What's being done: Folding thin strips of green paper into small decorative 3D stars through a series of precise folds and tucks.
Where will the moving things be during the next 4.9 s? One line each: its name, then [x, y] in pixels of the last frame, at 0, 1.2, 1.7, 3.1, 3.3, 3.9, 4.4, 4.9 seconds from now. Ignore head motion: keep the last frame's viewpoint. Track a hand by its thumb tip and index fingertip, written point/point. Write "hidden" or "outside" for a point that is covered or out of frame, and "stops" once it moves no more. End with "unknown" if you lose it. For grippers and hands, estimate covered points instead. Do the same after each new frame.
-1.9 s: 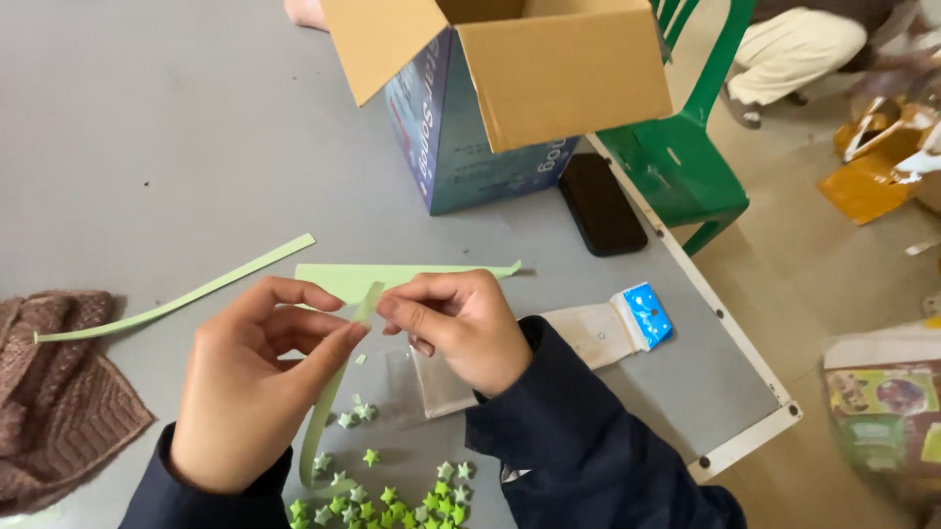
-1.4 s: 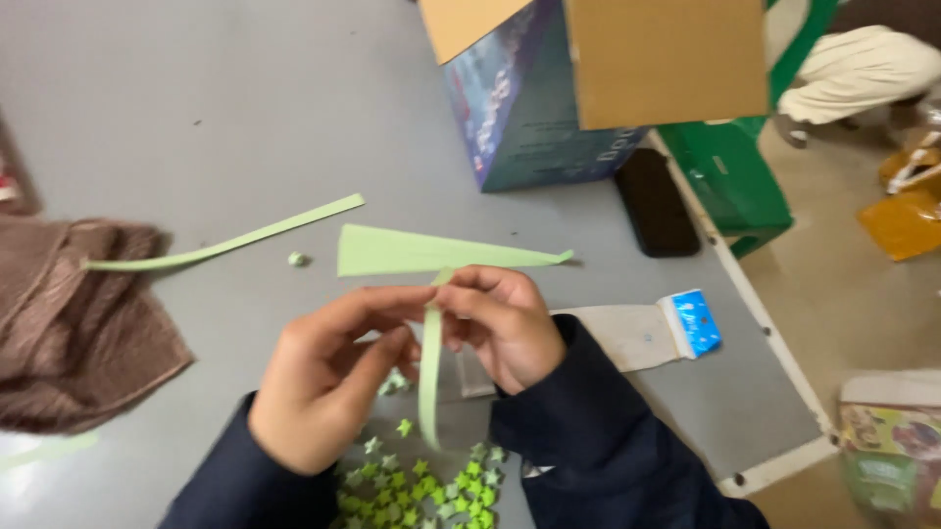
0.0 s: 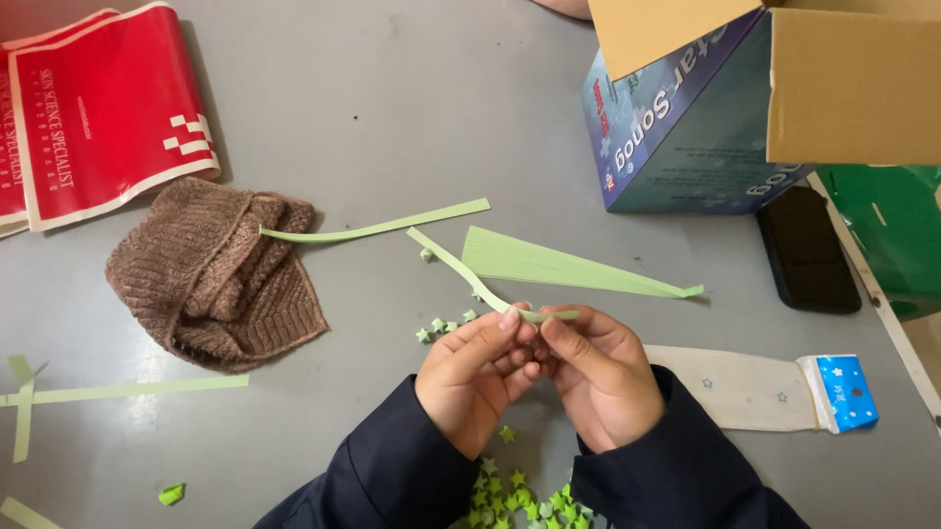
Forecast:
pale green paper strip for a star: [488, 295] [522, 311] [537, 326] [548, 303] [549, 314] [568, 320] [563, 321] [573, 317]
left hand: [510, 317]/[528, 318] [515, 335]/[496, 379] [506, 361]/[503, 367] [513, 330]/[506, 326] [510, 320]/[503, 317] [512, 314]/[504, 311] [504, 310]/[497, 305] [522, 332]/[516, 329]
right hand: [551, 329]/[545, 318] [540, 351]/[526, 329] [532, 354]/[526, 349] [528, 327]/[529, 325] [527, 327]/[531, 323] [530, 333]/[538, 325] [535, 336]/[544, 324] [539, 336]/[550, 319]

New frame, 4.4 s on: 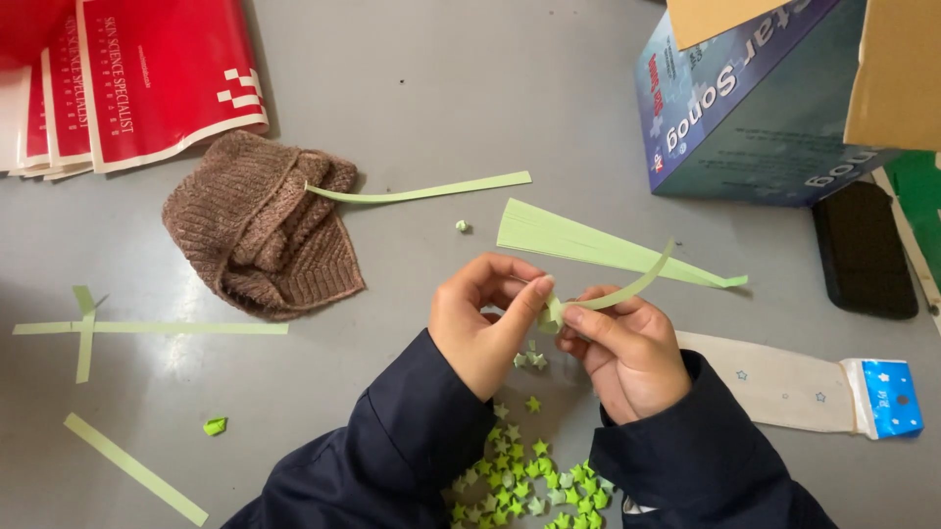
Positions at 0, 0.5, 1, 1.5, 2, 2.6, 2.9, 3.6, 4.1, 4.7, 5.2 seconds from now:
pale green paper strip for a star: [603, 300] [615, 295] [590, 315] [637, 334] [641, 266] [570, 280] [550, 285] [541, 271] [552, 266] [546, 270] [545, 269]
left hand: [546, 282]/[538, 277] [562, 305]/[556, 302] [560, 313]/[554, 318] [560, 329]/[555, 329] [555, 328]/[550, 317] [555, 326]/[551, 317] [550, 310]/[546, 302] [547, 299]/[548, 303] [552, 322]/[547, 286] [544, 293]/[544, 295] [540, 292]/[543, 294]
right hand: [570, 313]/[580, 303] [576, 313]/[588, 297] [569, 314]/[585, 302] [578, 308]/[584, 294] [578, 315]/[581, 294] [584, 303]/[582, 279] [572, 320]/[575, 304] [552, 322]/[561, 309] [562, 318]/[565, 306] [555, 323]/[561, 311] [555, 326]/[561, 316]

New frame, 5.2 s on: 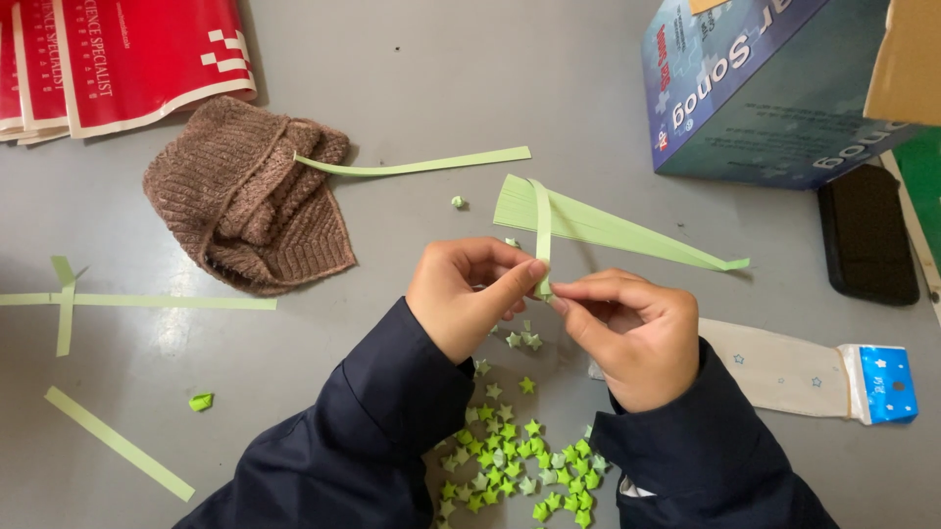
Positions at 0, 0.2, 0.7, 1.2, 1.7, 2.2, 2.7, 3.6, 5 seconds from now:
pale green paper strip for a star: [544, 245] [543, 244] [547, 243] [549, 249] [544, 246] [545, 255] [546, 256] [549, 254] [571, 269]
left hand: [539, 269]/[541, 271] [539, 269]/[542, 271] [550, 283]/[546, 266] [550, 268]/[550, 263] [542, 267]/[545, 269] [539, 274]/[543, 280] [539, 275]/[542, 283] [552, 285]/[551, 287] [560, 325]/[555, 305]
right hand: [553, 304]/[559, 294] [553, 303]/[559, 293] [558, 300]/[565, 285] [561, 300]/[566, 286] [553, 302]/[559, 286] [554, 305]/[546, 294] [556, 308]/[547, 299] [563, 314]/[567, 275] [571, 349]/[567, 296]

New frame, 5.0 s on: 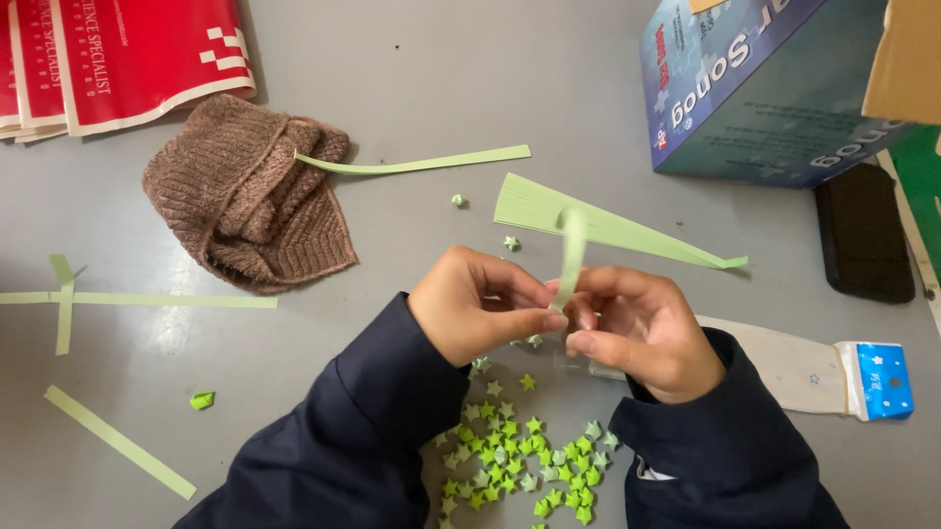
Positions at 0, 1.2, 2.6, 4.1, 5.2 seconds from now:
pale green paper strip for a star: [570, 267] [596, 321] [578, 290] [567, 285] [568, 303]
left hand: [559, 323]/[554, 303] [564, 292]/[565, 265] [577, 293]/[580, 278] [558, 279]/[564, 269] [558, 289]/[589, 287]
right hand: [571, 347]/[566, 294] [568, 291]/[582, 276] [577, 295]/[596, 267] [577, 295]/[583, 267] [572, 308]/[584, 275]

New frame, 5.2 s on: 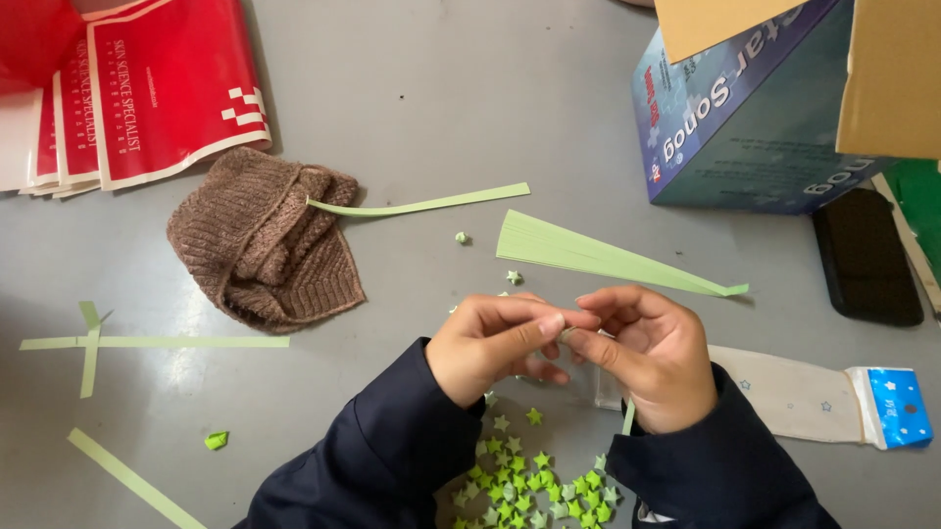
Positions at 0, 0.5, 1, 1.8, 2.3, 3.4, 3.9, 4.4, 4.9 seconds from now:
pale green paper strip for a star: [569, 335] [564, 318] [563, 315] [566, 315] [572, 333] [568, 312] [567, 317] [571, 312] [567, 318]
left hand: [558, 323]/[588, 320] [555, 303]/[556, 299] [559, 307]/[554, 291] [554, 312]/[559, 297] [572, 322]/[587, 313] [563, 307]/[560, 291] [564, 308]/[570, 307] [566, 309]/[569, 311] [552, 313]/[553, 300]
right hand: [574, 340]/[584, 307] [571, 325]/[585, 296] [575, 324]/[588, 296] [582, 321]/[595, 291] [579, 337]/[592, 303] [587, 317]/[594, 296] [578, 322]/[588, 301] stops

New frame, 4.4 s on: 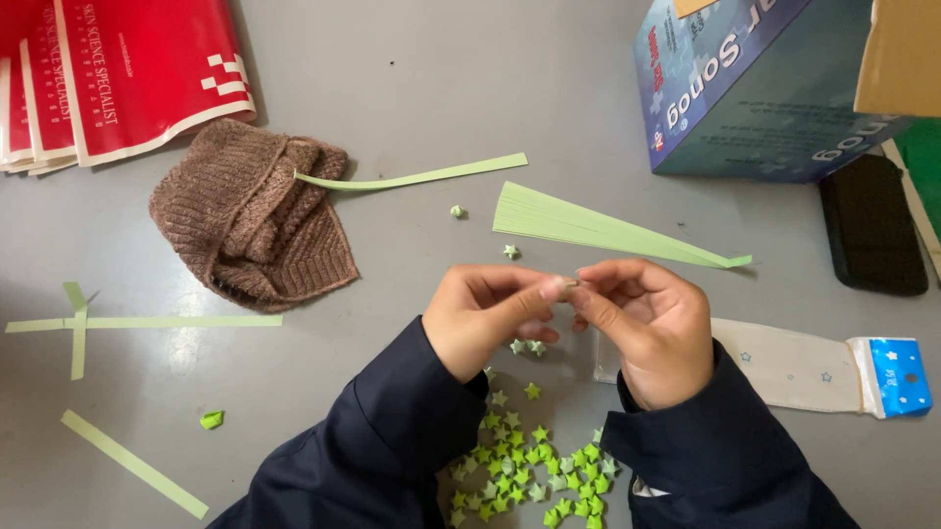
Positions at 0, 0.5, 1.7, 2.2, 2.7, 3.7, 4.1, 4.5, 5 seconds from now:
left hand: [564, 282]/[567, 284] [549, 287]/[550, 273] [554, 281]/[554, 272] [565, 285]/[568, 280] [555, 279]/[558, 267] [557, 281]/[574, 278] [545, 270]/[559, 276] [555, 279]/[569, 287] [555, 280]/[564, 274]

